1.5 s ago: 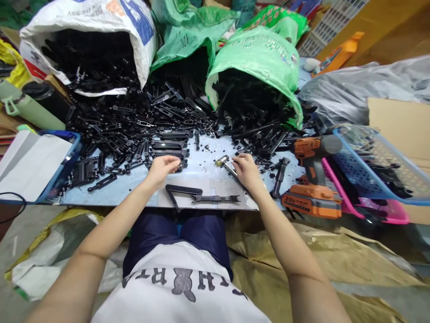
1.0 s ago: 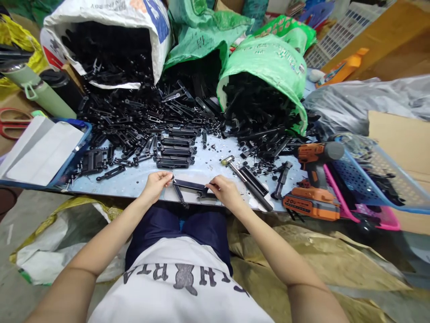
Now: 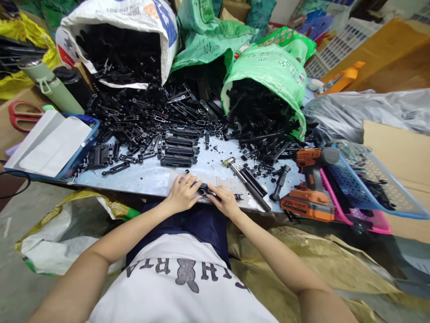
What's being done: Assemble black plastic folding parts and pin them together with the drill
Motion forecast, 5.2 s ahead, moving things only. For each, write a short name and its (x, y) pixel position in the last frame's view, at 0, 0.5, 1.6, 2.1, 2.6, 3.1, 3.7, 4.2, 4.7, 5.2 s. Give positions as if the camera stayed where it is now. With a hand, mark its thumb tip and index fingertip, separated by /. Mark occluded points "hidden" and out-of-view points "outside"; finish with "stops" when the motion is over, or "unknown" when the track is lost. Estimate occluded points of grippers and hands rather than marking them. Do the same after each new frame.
orange cordless drill: (311, 184) (311, 184) (311, 184) (311, 184) (311, 184) (311, 184) (311, 184) (311, 184) (326, 179) (218, 112)
black hinged folding part: (199, 188) (190, 185) (189, 185) (186, 184) (185, 183) (200, 210) (181, 189) (174, 184) stops
black forked plastic strip: (219, 196) (219, 196) (219, 196) (219, 196) (219, 196) (212, 211) (189, 188) hidden hidden hidden
left hand: (197, 195)/(197, 187) (188, 193)/(178, 196) (185, 193)/(181, 197) (185, 191)/(182, 196) (189, 192)/(184, 188) (200, 199)/(191, 197) (188, 190)/(189, 180) (202, 139)/(194, 131) (201, 151)/(193, 141) (207, 156)/(197, 143)
right hand: (209, 198)/(206, 186) (192, 179)/(188, 180) (181, 187)/(174, 180) (182, 184)/(176, 175) (188, 190)/(185, 177) (219, 215)/(223, 210) (203, 153)/(203, 148) (304, 175)/(312, 176) (300, 160)/(311, 159) (200, 122)/(202, 120)

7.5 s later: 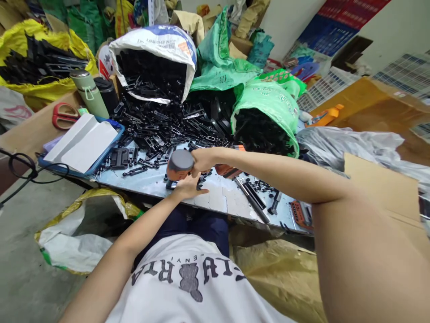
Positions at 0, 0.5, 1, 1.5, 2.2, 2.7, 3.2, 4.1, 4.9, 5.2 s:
orange cordless drill: (205, 164) (231, 153) (252, 143) (251, 142) (250, 141) (250, 151) (252, 159) (240, 173) (319, 206) (314, 201)
left hand: (208, 192)/(201, 172) (205, 162)/(204, 152) (205, 162)/(204, 153) unknown

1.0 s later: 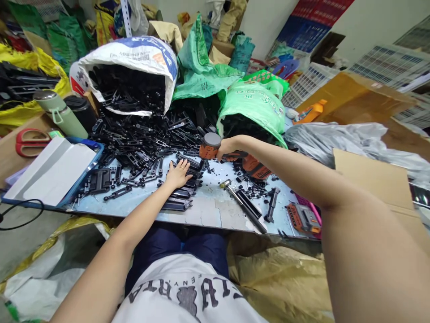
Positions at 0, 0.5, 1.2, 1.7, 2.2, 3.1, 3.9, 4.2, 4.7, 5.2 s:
orange cordless drill: (235, 154) (234, 153) (232, 153) (233, 164) (236, 173) (225, 189) (311, 214) (307, 206) (297, 203) (297, 203)
black hinged folding part: (175, 205) (175, 205) (175, 205) (175, 205) (175, 205) hidden (164, 206) (166, 206) (173, 202) (173, 202)
right hand: (216, 164)/(222, 160) (216, 163)/(221, 160) (217, 163)/(219, 159) (215, 174)/(219, 170) (216, 183)/(218, 178) (210, 202)/(210, 197) (287, 195)/(291, 193) (286, 188)/(294, 191) (276, 177)/(281, 178) (192, 166)/(187, 158)

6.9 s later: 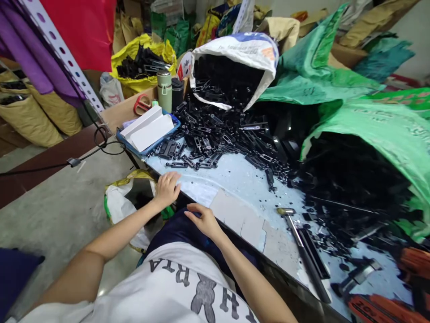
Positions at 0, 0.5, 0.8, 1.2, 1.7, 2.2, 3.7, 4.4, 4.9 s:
black plastic link arm: (176, 164) (210, 177) (228, 191) (231, 196) (232, 192) (244, 202) (248, 223) hidden hidden
black plastic channel bar: hidden hidden hidden (286, 139) (260, 215) (253, 211) (274, 239) hidden (364, 247)
left hand: (177, 184)/(177, 175) (203, 181)/(208, 174) (217, 194)/(227, 190) (227, 203)/(234, 197) (230, 195)/(233, 187) (246, 204)/(248, 193) (234, 213)/(221, 214) (242, 208)/(240, 197) (230, 148)/(230, 148)
right hand: (185, 214)/(185, 208) (267, 169)/(267, 166) (283, 147)/(284, 144) (281, 146)/(285, 143) (259, 219)/(263, 208) (256, 208)/(252, 193) (280, 246)/(284, 240) outside (344, 242)/(364, 235)

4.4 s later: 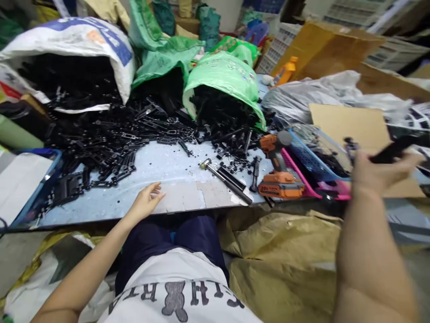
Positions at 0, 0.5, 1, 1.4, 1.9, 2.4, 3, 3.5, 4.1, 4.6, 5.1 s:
black plastic channel bar: (392, 151) (233, 161) (187, 186) (190, 187) (179, 186) (175, 189) (160, 196) (159, 195) (157, 198) (170, 190) (170, 190)
black plastic link arm: hidden hidden (166, 189) (174, 186) (166, 186) (160, 190) hidden hidden hidden (161, 201) (161, 201)
black forked plastic strip: hidden hidden hidden hidden hidden hidden hidden (183, 202) (191, 194) (192, 196) (198, 193)
short black plastic link: (185, 148) (185, 148) (185, 148) (185, 148) (185, 148) (185, 148) (185, 148) (185, 148) (185, 148) (178, 155) (170, 163)
left hand: (163, 193)/(161, 183) (129, 148)/(131, 146) (161, 189)/(162, 189) (175, 187)/(174, 179) (167, 186)/(169, 175) (164, 190)/(160, 176) (169, 196)/(172, 188) (173, 196)/(175, 188) (176, 204)/(171, 193) (191, 139)/(192, 132) (170, 149)/(172, 151)
right hand: (345, 151)/(369, 152) (223, 166)/(231, 152) (183, 182)/(184, 180) (186, 179)/(185, 172) (174, 187)/(172, 173) (179, 169)/(176, 161) (226, 138)/(225, 137) (187, 201)/(191, 198) (182, 198)/(183, 196) (189, 198)/(191, 193) (183, 128)/(181, 125)

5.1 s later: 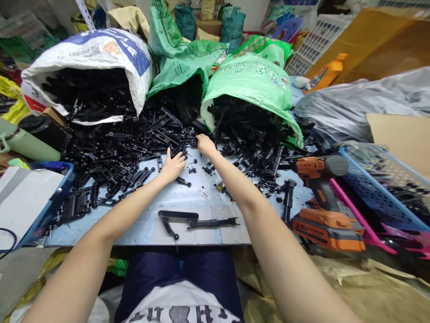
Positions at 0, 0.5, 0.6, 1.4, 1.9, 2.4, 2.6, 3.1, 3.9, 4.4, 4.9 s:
black plastic channel bar: (179, 214) (179, 214) (179, 214) (181, 215) (179, 215) (178, 218) (177, 218) (185, 219) (197, 322) (175, 189) (166, 176)
black forked plastic strip: (214, 223) (214, 223) (214, 223) (214, 223) (214, 223) (214, 223) (214, 223) (206, 225) outside hidden hidden
left hand: (183, 166)/(185, 169) (159, 189)/(158, 194) (158, 200)/(155, 207) (164, 213)/(161, 209) (162, 215)/(166, 205) (168, 229)/(165, 232) (167, 228)/(164, 231) (175, 234)/(177, 221) outside/(192, 306) (186, 200)/(182, 184) (164, 180)/(160, 174)
right hand: (199, 142)/(196, 138) (188, 148)/(187, 142) (192, 158)/(189, 150) (194, 213)/(198, 208) (197, 229)/(192, 218) (160, 231)/(156, 214) (161, 233)/(158, 214) (189, 238)/(192, 217) (203, 288)/(176, 269) (180, 146)/(184, 145) (169, 175)/(169, 168)

